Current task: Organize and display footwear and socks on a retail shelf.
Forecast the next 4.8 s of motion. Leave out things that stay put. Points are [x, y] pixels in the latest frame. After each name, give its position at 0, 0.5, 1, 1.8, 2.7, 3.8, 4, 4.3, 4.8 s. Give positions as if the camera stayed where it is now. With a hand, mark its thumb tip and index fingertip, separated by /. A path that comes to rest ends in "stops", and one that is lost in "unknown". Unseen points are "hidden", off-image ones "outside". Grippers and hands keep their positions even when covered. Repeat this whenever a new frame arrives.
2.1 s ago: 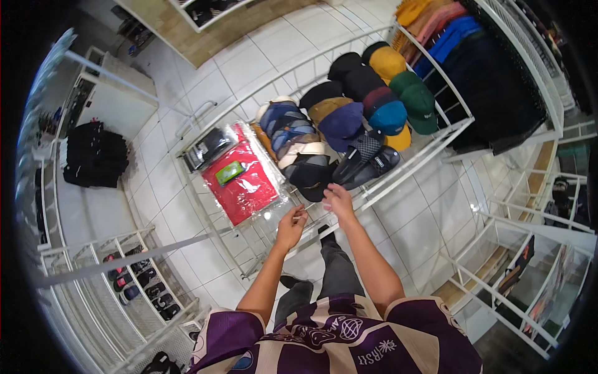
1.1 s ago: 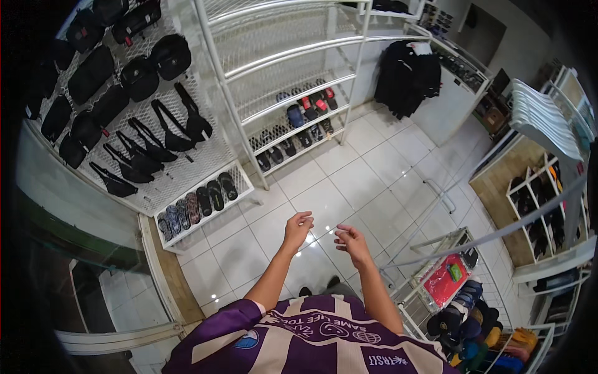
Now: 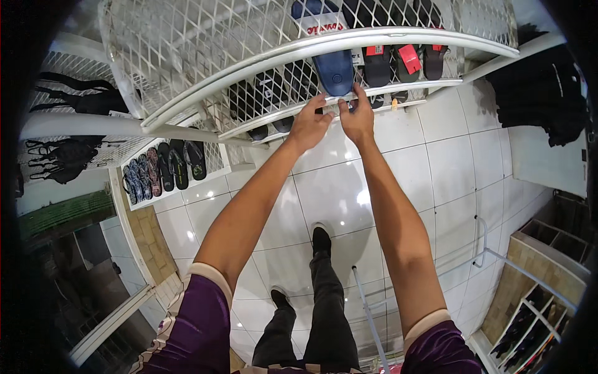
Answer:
blue slide with white Cosmic strap: [326, 39] [326, 44] [301, 109] outside outside outside stops
left hand: [332, 116]/[325, 99] [325, 112]/[318, 93] [307, 165]/[302, 159] outside/[309, 365] outside outside outside outside [313, 363]/[321, 351]
right hand: [343, 103]/[355, 88] [344, 91]/[350, 85] [326, 158]/[330, 156] outside/[324, 367] outside outside outside outside outside/[340, 363]

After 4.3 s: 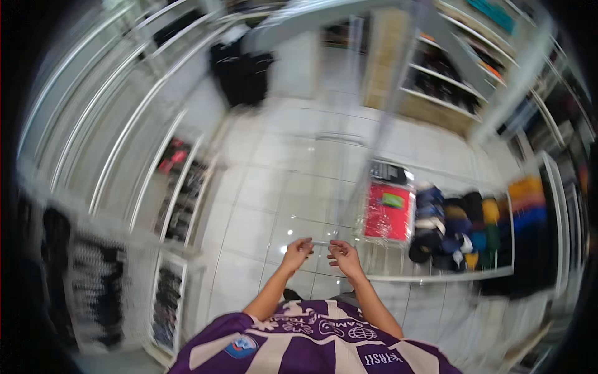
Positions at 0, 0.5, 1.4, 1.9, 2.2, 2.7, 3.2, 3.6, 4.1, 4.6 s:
black flip-flop with red tag: [168, 166] [168, 166] [168, 166] [165, 169] [162, 169] [180, 173] [215, 197] [327, 241] [459, 265] [487, 237]
left hand: [312, 245]/[312, 240] [222, 241]/[224, 237] [195, 190]/[193, 187] [186, 186]/[182, 187] [180, 189]/[180, 190] [209, 205]/[208, 204] [240, 239]/[239, 232] [300, 263]/[305, 255] [406, 273]/[406, 269] [439, 247]/[439, 239]
right hand: [331, 250]/[331, 244] [238, 235]/[237, 231] [194, 179]/[193, 175] [184, 179]/[184, 172] [182, 180]/[182, 179] [213, 195]/[213, 195] [252, 234]/[254, 232] [312, 270]/[316, 268] [409, 283]/[411, 280] [451, 248]/[451, 250]

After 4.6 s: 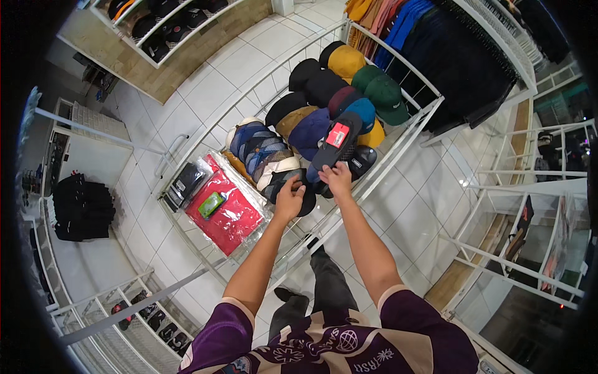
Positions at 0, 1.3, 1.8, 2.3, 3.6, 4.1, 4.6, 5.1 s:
black flip-flop with red tag: [337, 142] [326, 147] stops
olive green flip-flop with red tag: [126, 319] [126, 319] [126, 319] [126, 319] [134, 331] [143, 351] [171, 338] [254, 289]
left hand: [303, 189]/[297, 176] [186, 348]/[184, 342] [169, 338]/[169, 335] [144, 311]/[144, 311] [151, 327]/[152, 326] [168, 347]/[167, 346] [200, 337]/[196, 333] [252, 292]/[250, 276]
right hand: [324, 168]/[330, 163] [182, 346]/[180, 338] [153, 324]/[154, 321] [140, 306]/[140, 304] [147, 321]/[146, 320] [166, 345]/[165, 340] [207, 342]/[206, 335] [263, 299]/[266, 288]

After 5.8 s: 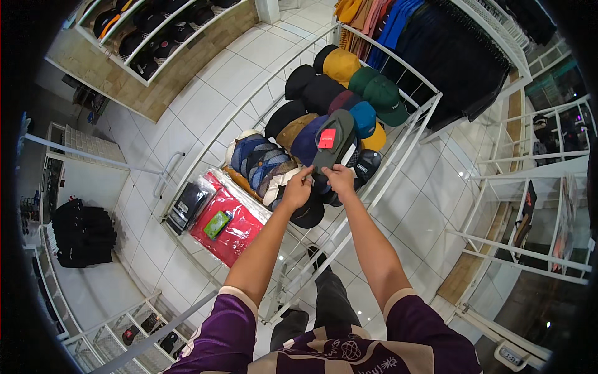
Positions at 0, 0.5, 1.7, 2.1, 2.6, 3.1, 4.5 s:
brown flip-flop with red tag: [130, 334] [130, 334] [130, 334] [130, 334] [131, 334] [134, 338] outside
left hand: [309, 179]/[311, 166] [275, 248]/[274, 239] [177, 362]/[176, 359] [156, 330]/[155, 328] [145, 328]/[146, 330] [150, 334]/[152, 334] [252, 372]/[247, 361]
right hand: [323, 168]/[328, 168] [288, 250]/[288, 240] [163, 350]/[163, 347] [150, 323]/[151, 321] [141, 325]/[136, 320] [147, 329]/[148, 329] [256, 358]/[251, 339]

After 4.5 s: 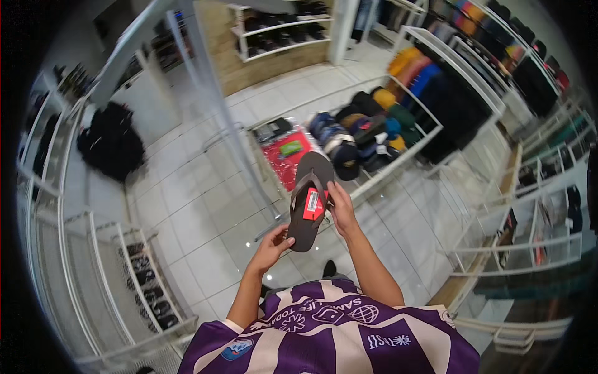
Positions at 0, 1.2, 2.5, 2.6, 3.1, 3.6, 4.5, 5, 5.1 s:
brown flip-flop with red tag: [310, 201] [357, 144] [351, 136] [351, 136] [351, 136] hidden hidden hidden hidden
left hand: [294, 242]/[295, 228] [354, 168]/[348, 164] [349, 171]/[344, 169] [346, 176]/[340, 174] [285, 252]/[278, 252] [266, 328]/[263, 326] [198, 307]/[197, 307] [183, 317]/[181, 319] [182, 317]/[181, 320]
right hand: [330, 189]/[323, 185] [362, 171]/[361, 170] [360, 164]/[360, 163] [355, 167]/[354, 166] [296, 233]/[291, 230] [255, 306]/[251, 304] [186, 299]/[188, 298] [179, 313]/[179, 313] [178, 313]/[177, 312]

